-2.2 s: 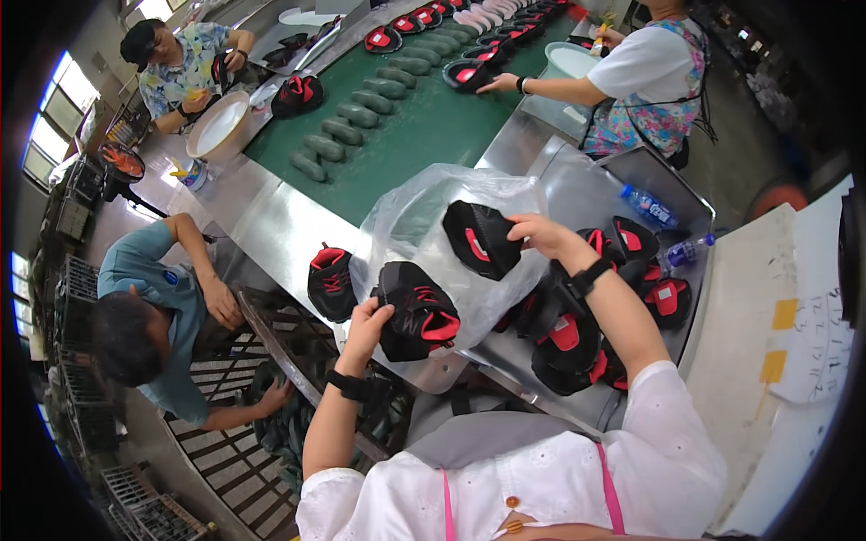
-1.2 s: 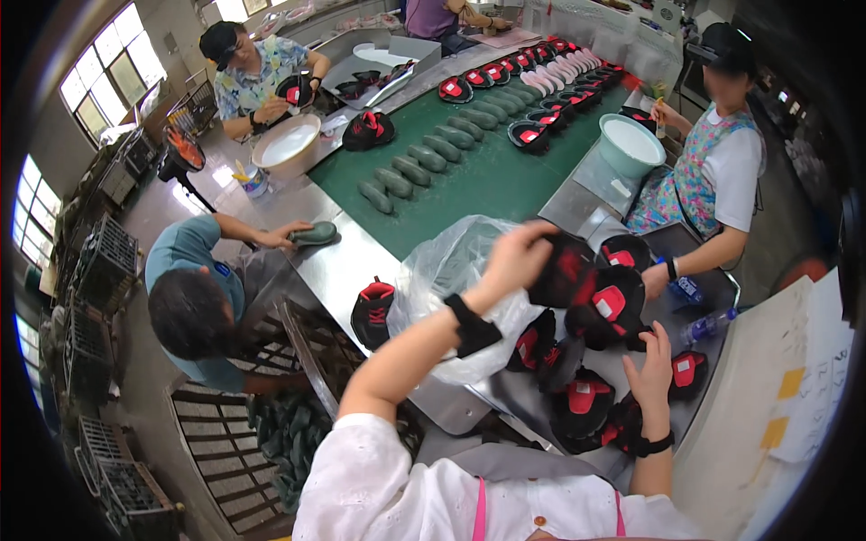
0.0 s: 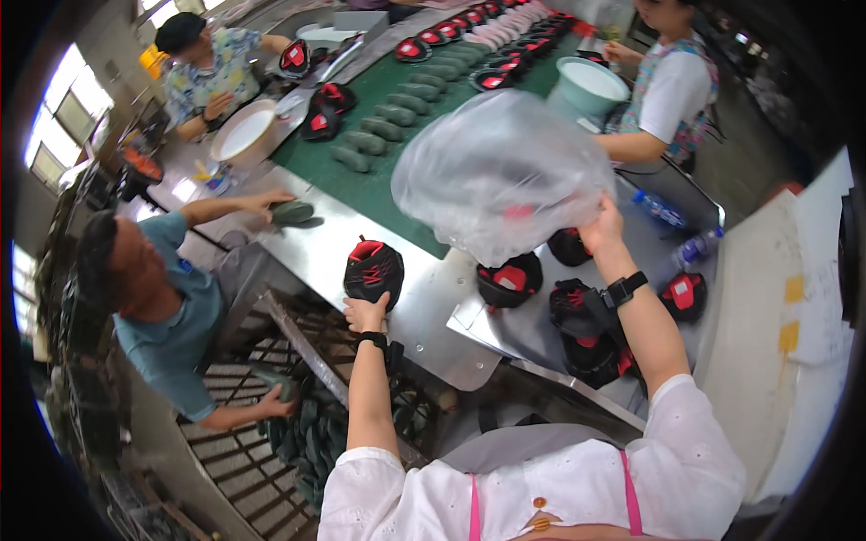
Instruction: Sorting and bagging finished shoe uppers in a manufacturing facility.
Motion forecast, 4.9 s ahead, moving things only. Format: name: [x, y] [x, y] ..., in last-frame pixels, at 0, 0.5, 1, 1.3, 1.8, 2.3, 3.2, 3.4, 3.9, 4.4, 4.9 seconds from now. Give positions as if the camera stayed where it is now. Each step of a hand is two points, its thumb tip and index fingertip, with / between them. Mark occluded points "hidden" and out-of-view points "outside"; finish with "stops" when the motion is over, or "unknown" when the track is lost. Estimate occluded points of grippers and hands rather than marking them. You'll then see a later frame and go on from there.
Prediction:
black and red shoe upper: [374, 273] [339, 249] [514, 478] outside outside outside outside outside outside outside outside
empty clear plastic bag: [501, 176] [579, 226] outside hidden outside outside hidden hidden hidden hidden hidden
left hand: [387, 296]/[344, 302] [337, 266]/[349, 257] [618, 458]/[631, 434] [630, 526]/[635, 513] outside outside outside outside outside outside outside
right hand: [601, 191]/[587, 181] [692, 228]/[684, 200] [590, 523]/[637, 466] outside outside outside outside outside outside outside outside

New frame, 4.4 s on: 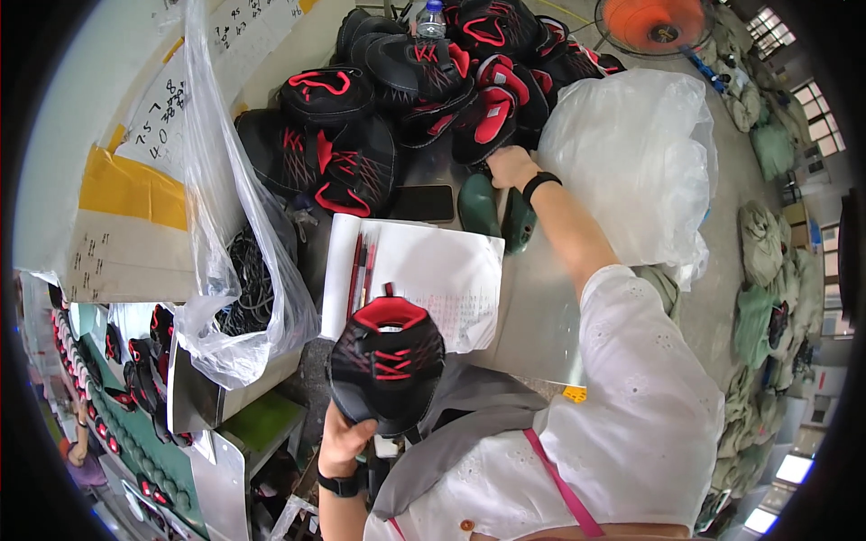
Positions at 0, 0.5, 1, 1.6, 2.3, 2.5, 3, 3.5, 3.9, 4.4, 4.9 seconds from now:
black and red shoe upper: [386, 362] [428, 359] [430, 408] [425, 453] [426, 454] [427, 455] [426, 455] [428, 457] stops
small black thread snips: [492, 168] [409, 259] [440, 292] [478, 441] [465, 460] [462, 472] [456, 476] [462, 479] [466, 485] [461, 489] [472, 487]
white numbered paper tag: hidden [364, 410] [344, 375] [395, 442] [401, 453] [405, 456] [403, 455] [410, 456] [412, 470] stops
left hand: [373, 420]/[366, 377] [403, 380]/[405, 319] [394, 396]/[407, 383] [422, 464]/[423, 456] [427, 471]/[432, 459] [429, 473]/[432, 463] [428, 470]/[431, 463] [435, 470]/[437, 470] [439, 483]/[444, 480] [444, 477]/[446, 477] [444, 480]/[452, 483]
right hand: [498, 170]/[497, 166] [430, 266]/[432, 260] [452, 322]/[442, 315] [491, 444]/[472, 438] [483, 466]/[473, 453] [479, 474]/[471, 461] [474, 482]/[467, 468] [475, 487]/[464, 475] [481, 490]/[469, 479] [469, 493]/[475, 491] [485, 491]/[476, 485]

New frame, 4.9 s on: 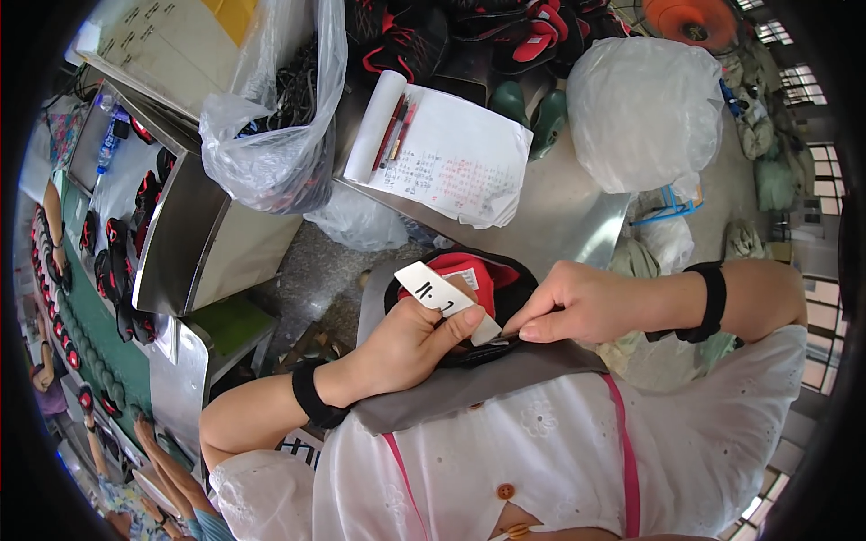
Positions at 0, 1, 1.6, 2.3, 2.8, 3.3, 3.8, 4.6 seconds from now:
black and red shoe upper: [464, 298] [469, 293] [465, 289] [374, 274] [245, 369] [91, 471] hidden hidden
small black thread snips: [506, 338] [500, 339] [582, 179] hidden hidden hidden hidden [566, 175]
white numbered paper tag: [445, 300] [459, 290] [431, 305] [241, 324] [249, 430] [312, 467] [240, 426] [538, 276]
left hand: [483, 314]/[483, 333] [491, 302]/[492, 319] [467, 322]/[479, 329] [267, 304]/[260, 285] [253, 422]/[256, 413] [312, 461]/[311, 449] [251, 431]/[256, 425] [515, 274]/[525, 261]
right hand: [524, 338]/[508, 339] [508, 337]/[527, 345] [584, 200]/[575, 197] [387, 243]/[372, 238] [228, 349]/[229, 347] [79, 446]/[81, 439] [240, 435]/[235, 434] [555, 279]/[553, 264]

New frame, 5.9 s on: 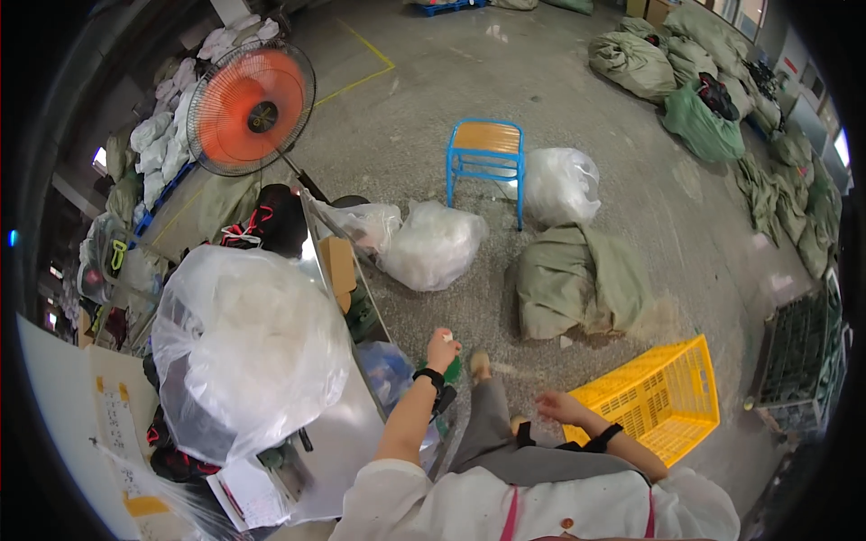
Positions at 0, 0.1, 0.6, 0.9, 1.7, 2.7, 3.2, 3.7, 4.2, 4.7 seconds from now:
white numbered paper tag: [448, 337] [435, 295] hidden hidden hidden hidden hidden hidden hidden hidden
left hand: [457, 347]/[458, 342] [446, 305]/[447, 303] [356, 229]/[349, 222] [421, 269]/[423, 265] [574, 270]/[571, 268] [760, 214]/[759, 215] [748, 226]/[744, 226] [797, 197]/[796, 197] [782, 209]/[780, 210] [789, 211]/[784, 209]
right hand: [540, 409]/[539, 401] [563, 391]/[561, 387] [553, 311]/[552, 314] [557, 325]/[556, 328] [654, 415]/[649, 418] [743, 355]/[740, 360] [804, 244]/[802, 247] [807, 271]/[804, 272] [811, 230]/[808, 229] [797, 220]/[796, 221]

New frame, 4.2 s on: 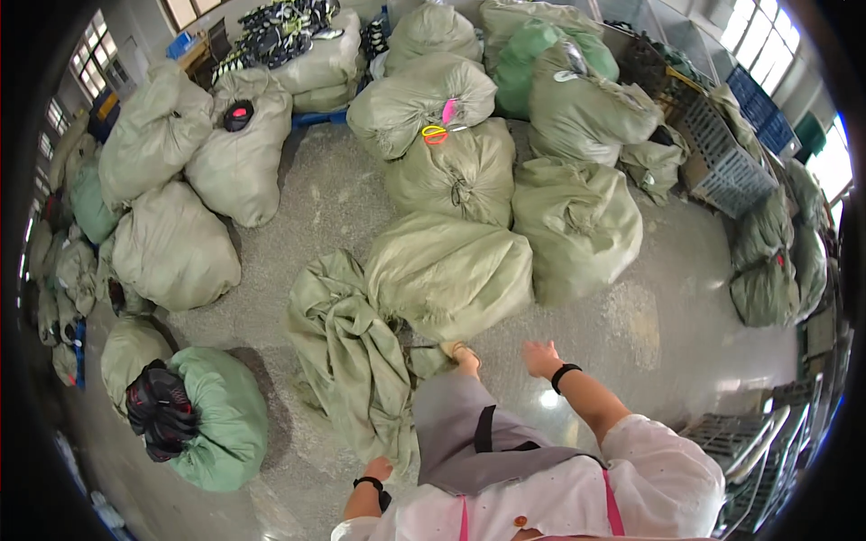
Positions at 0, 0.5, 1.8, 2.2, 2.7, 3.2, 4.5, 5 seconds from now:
olive green woven sack: [449, 275] [449, 275] [431, 245] [434, 265] [437, 276] stops
clear plastic bag of shoe uppers: hidden hidden hidden [424, 264] [424, 264] [424, 264] [447, 294] [446, 304]
left hand: [390, 465]/[389, 461] [441, 339]/[429, 334] [405, 226]/[405, 217] [436, 294]/[436, 295] [387, 282]/[373, 269] [411, 264]/[409, 257] [441, 323]/[441, 320] [447, 330]/[453, 328]
right hand: [533, 367]/[524, 356] [487, 293]/[486, 292] [445, 240]/[435, 238] [449, 249]/[444, 249] [518, 279]/[515, 279] [453, 273]/[451, 270] [497, 293]/[493, 295] [481, 319]/[482, 318]

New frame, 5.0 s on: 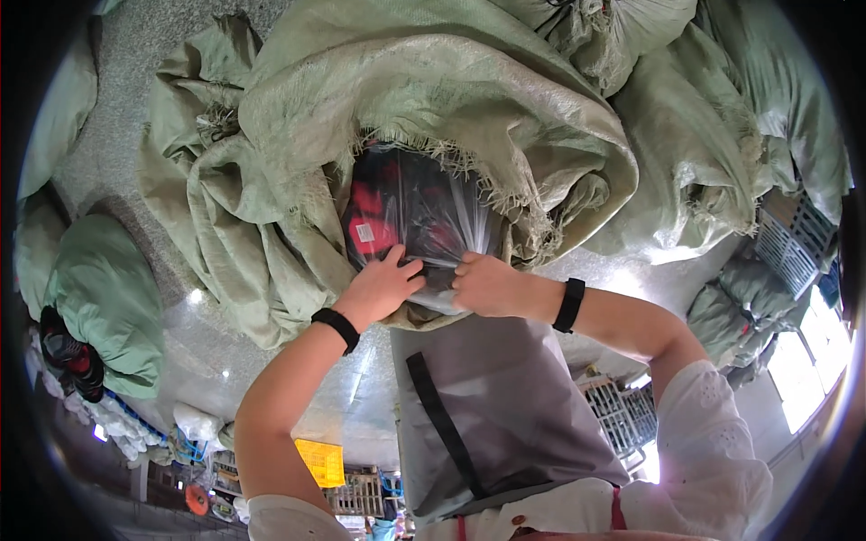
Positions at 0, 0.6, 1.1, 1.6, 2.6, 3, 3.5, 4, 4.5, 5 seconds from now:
olive green woven sack: [433, 135] [432, 125] [430, 108] [251, 340] outside outside outside outside hidden hidden
clear plastic bag of shoe uppers: [419, 223] [429, 230] [446, 248] outside outside outside outside outside outside [302, 533]
left hand: [403, 288]/[417, 280] [381, 165]/[376, 137] [387, 114]/[371, 105] outside unknown
right hand: [474, 299]/[477, 301] [488, 294]/[490, 296] [498, 333]/[497, 332] [731, 504]/[731, 518] outside [723, 531]/[717, 537] unknown

